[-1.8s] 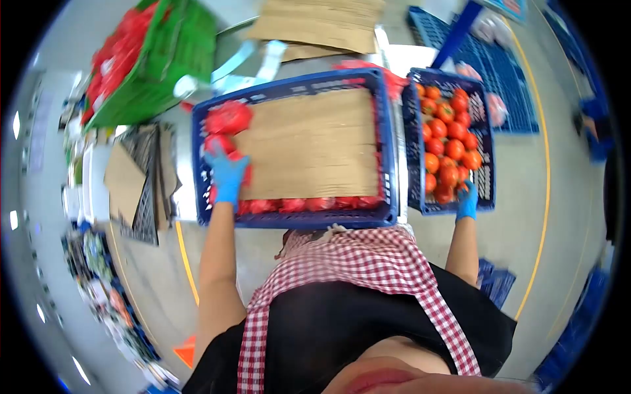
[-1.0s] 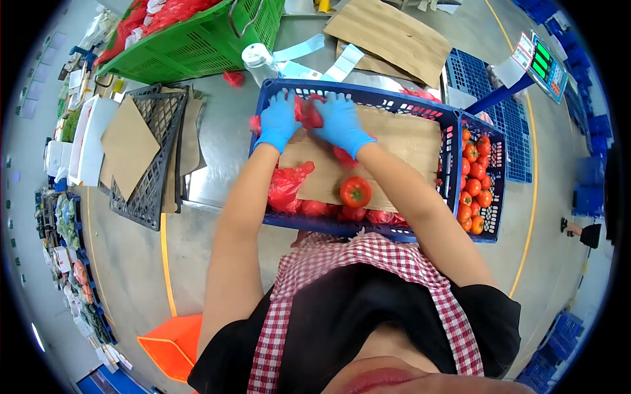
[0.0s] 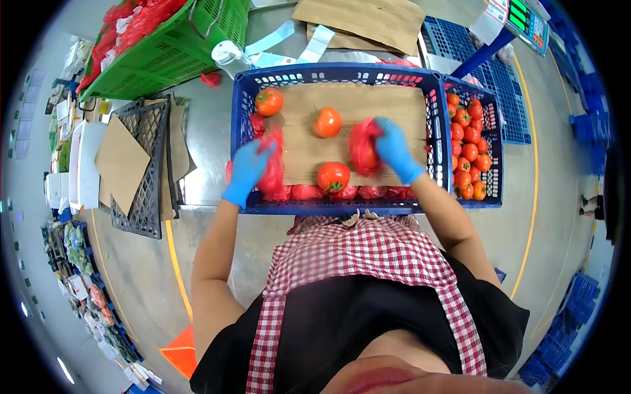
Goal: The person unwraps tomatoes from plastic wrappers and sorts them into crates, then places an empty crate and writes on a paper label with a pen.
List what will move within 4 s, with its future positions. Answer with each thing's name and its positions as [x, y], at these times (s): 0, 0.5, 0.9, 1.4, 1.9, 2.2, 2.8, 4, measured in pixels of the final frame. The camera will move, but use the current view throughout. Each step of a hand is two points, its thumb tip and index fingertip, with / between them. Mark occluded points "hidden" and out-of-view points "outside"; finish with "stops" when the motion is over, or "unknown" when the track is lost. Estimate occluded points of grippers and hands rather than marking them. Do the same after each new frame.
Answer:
red tomato: [333, 176] [333, 176] [333, 176] [333, 176] [333, 176] [330, 169] [323, 155] [439, 153]
red tomato: [327, 122] [327, 122] [327, 122] [327, 122] [327, 122] [327, 122] [327, 122] [426, 118]
red tomato: [365, 148] [372, 149] [383, 152] [382, 132] [422, 138] [458, 134] [475, 169] hidden
red tomato: [266, 172] [267, 176] [267, 178] [267, 178] [293, 167] [388, 134] [462, 178] hidden
red plastic wrappers: [268, 158] [299, 106] [227, 77] hidden hidden hidden hidden hidden
red plastic wrappers: [365, 143] [307, 106] [233, 80] hidden hidden hidden hidden hidden
left hand: [273, 146]/[269, 146] [286, 89]/[308, 79] [208, 65]/[216, 53] [228, 25]/[222, 12] [314, 168]/[303, 150] [395, 114]/[401, 118] [359, 143]/[331, 106] [461, 118]/[447, 110]
right hand: [377, 132]/[369, 117] [304, 105]/[304, 80] [291, 113]/[298, 63] [383, 162]/[368, 131] [434, 140]/[405, 131] [467, 134]/[422, 122] [484, 171]/[471, 165] [478, 130]/[458, 119]

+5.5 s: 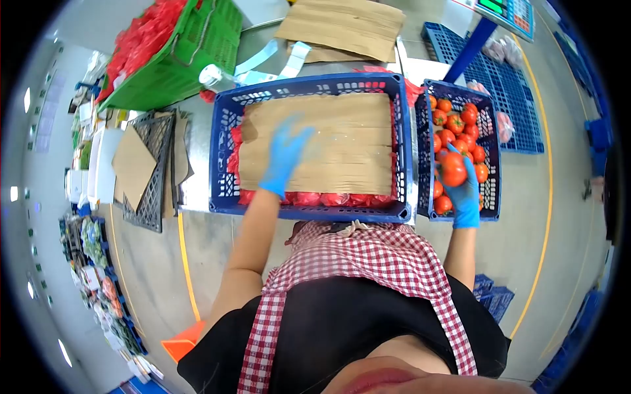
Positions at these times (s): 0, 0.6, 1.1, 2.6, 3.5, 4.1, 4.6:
brown cardboard sheet: [317, 144] [301, 146] [314, 57] [349, 36] stops
red tomato: hidden hidden hidden [371, 142] [393, 157] stops
red plastic wrappers: hidden hidden hidden [360, 144] [357, 180] [372, 192] [377, 143]
red plastic wrappers: hidden hidden hidden hidden [336, 196] [297, 154] [311, 183]
left hand: [312, 139]/[299, 125] [222, 164]/[224, 160] [196, 81]/[200, 72] [338, 181]/[342, 165] [337, 205]/[343, 183] [311, 126]/[310, 125] [338, 156]/[339, 152]
right hand: [456, 165]/[451, 150] [472, 171]/[469, 162] [418, 85]/[421, 69] [375, 156]/[372, 127] [360, 174]/[363, 172] [375, 192]/[377, 184] [365, 120]/[366, 107]

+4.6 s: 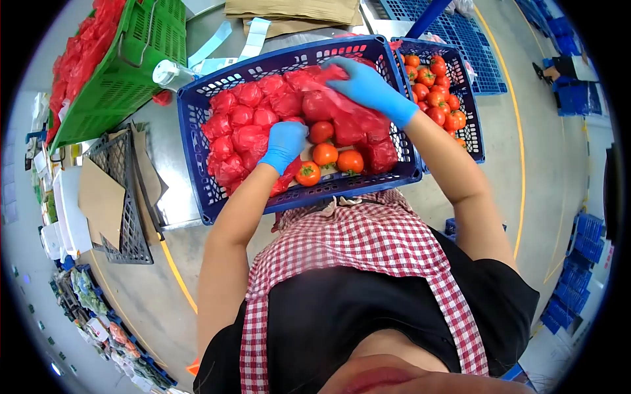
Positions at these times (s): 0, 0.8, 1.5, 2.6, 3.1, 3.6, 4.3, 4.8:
red tomato: [367, 122] [367, 122] [367, 122] [367, 122] [367, 122] [367, 122] [367, 109] [440, 103]
red tomato: hidden hidden [321, 118] [321, 118] [321, 118] [321, 118] [322, 111] [374, 92]
red plastic wrappers: [345, 110] [324, 128] [311, 86] [300, 107] [244, 137] hidden hidden hidden
red plastic wrappers: [281, 167] [283, 150] [241, 164] [210, 149] [250, 166] hidden hidden hidden
left hand: [303, 132]/[304, 127] [297, 118]/[299, 93] [262, 129]/[247, 107] [197, 132]/[207, 120] [257, 116]/[274, 106] unknown
right hand: [327, 88]/[325, 73] [316, 120]/[308, 113] [322, 80]/[320, 76] [283, 91]/[287, 89] [234, 113]/[228, 101] [315, 78]/[310, 57] [371, 120]/[359, 92] [466, 100]/[421, 85]

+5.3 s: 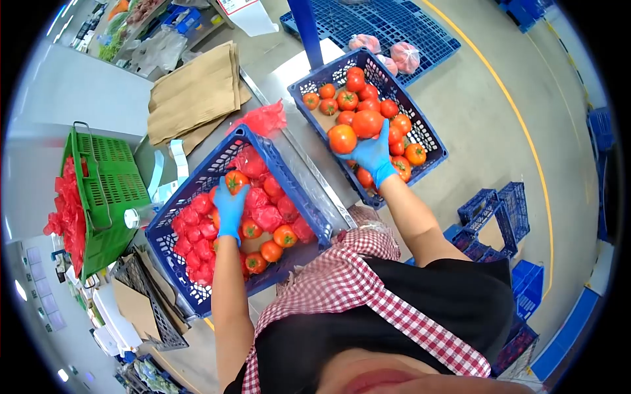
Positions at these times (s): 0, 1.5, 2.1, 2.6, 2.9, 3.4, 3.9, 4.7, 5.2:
red tomato: [285, 236] [285, 236] [285, 236] [285, 236] [285, 236] [285, 236] [285, 236] [284, 247] [324, 137]
red tomato: [251, 229] [251, 229] [251, 229] [233, 208] [328, 146] [381, 99] hidden hidden hidden
red tomato: [236, 181] [297, 144] [321, 143] [334, 131] hidden hidden hidden hidden hidden
red tomato: [216, 194] [216, 194] [216, 194] [216, 194] [216, 194] [216, 194] [223, 196] [234, 258] [312, 172]
red tomato: hidden hidden [235, 237] [229, 218] [302, 130] hidden hidden hidden hidden
red tomato: [225, 220] [225, 220] [225, 220] [225, 220] [225, 220] [217, 212] [215, 221] [212, 239] [295, 147]
left hand: [245, 186]/[220, 174] [243, 232]/[222, 211] [261, 238]/[240, 223] [251, 212]/[236, 205] [307, 168]/[295, 136] [223, 207]/[203, 202] [233, 192]/[214, 187] [197, 246]/[224, 217] [302, 154]/[296, 144]
right hand: [389, 121]/[353, 116] [311, 162]/[293, 132] [331, 138]/[321, 137] [337, 133]/[328, 132] [338, 124]/[311, 120] [385, 89]/[383, 88] [353, 147]/[346, 143] [296, 247]/[277, 237] [342, 136]/[314, 131]

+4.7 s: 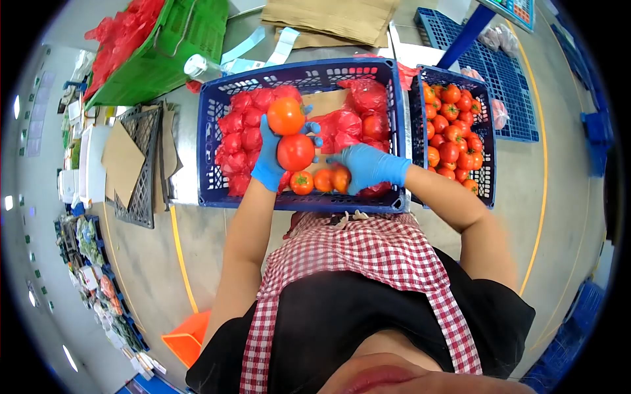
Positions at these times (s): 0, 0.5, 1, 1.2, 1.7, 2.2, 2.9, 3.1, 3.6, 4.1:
red tomato: [302, 182] [302, 182] [302, 182] [304, 175] [300, 177] [289, 186] [466, 142] [487, 171] hidden hidden
red tomato: [323, 180] [323, 180] [323, 180] [323, 180] [322, 146] [229, 172] [449, 148] [475, 175] hidden hidden
red tomato: [340, 178] [441, 112] [450, 137] hidden hidden hidden hidden hidden hidden hidden
red tomato: [296, 152] [408, 130] [433, 148] hidden hidden hidden hidden hidden hidden hidden
red tomato: [286, 116] [426, 97] hidden hidden hidden hidden hidden hidden hidden hidden
left hand: [262, 114]/[311, 107] [434, 106]/[425, 98] [343, 129]/[333, 108] [315, 177]/[301, 152] [315, 161]/[316, 150] [220, 174]/[231, 137] [325, 103]/[318, 88] [294, 107]/[278, 90] [307, 132]/[298, 114] [299, 102]/[280, 78]
right hand: [354, 186]/[340, 165] [463, 122]/[443, 100] [466, 141]/[453, 134] [459, 154]/[451, 150] [396, 127]/[390, 118] [291, 194]/[290, 180] [482, 145]/[459, 127] [496, 169]/[486, 162] [462, 148]/[456, 141] [336, 132]/[338, 109]

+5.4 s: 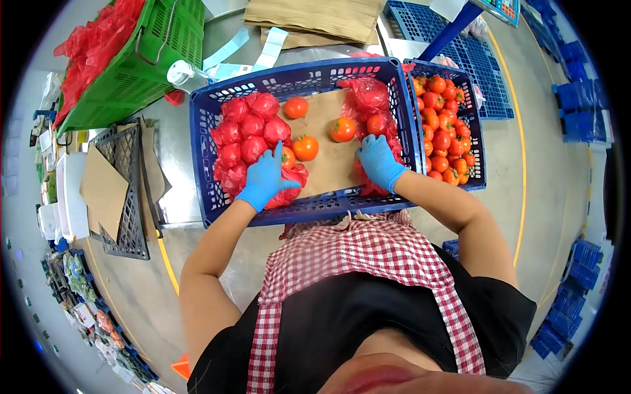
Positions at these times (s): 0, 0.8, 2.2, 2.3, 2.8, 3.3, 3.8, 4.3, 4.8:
red tomato: [286, 158] [286, 158] [286, 158] [286, 158] [311, 156] [315, 152] [325, 145] [357, 160] [402, 128]
red tomato: [306, 148] [306, 148] [306, 148] [306, 148] [306, 148] [395, 131] [412, 114] [447, 126] [510, 89]
red tomato: [343, 129] [343, 129] [343, 129] [343, 129] [343, 129] [411, 126] [537, 123] hidden hidden
red tomato: hidden [372, 156] [372, 156] [372, 156] [372, 156] [372, 156] [372, 156] [398, 158] [450, 92]
red plastic wrappers: [375, 169] [400, 102] hidden hidden hidden hidden hidden hidden hidden
red plastic wrappers: [286, 185] [303, 183] hidden hidden hidden hidden hidden hidden hidden
left hand: [296, 181]/[280, 147] [307, 185]/[305, 179] unknown
right hand: [367, 155]/[368, 150] [411, 80]/[406, 74] [374, 127]/[371, 114] [382, 136]/[381, 122] [372, 155]/[368, 121] [355, 126]/[355, 114] [456, 107]/[455, 97] [442, 118]/[435, 117] [464, 99]/[440, 85]

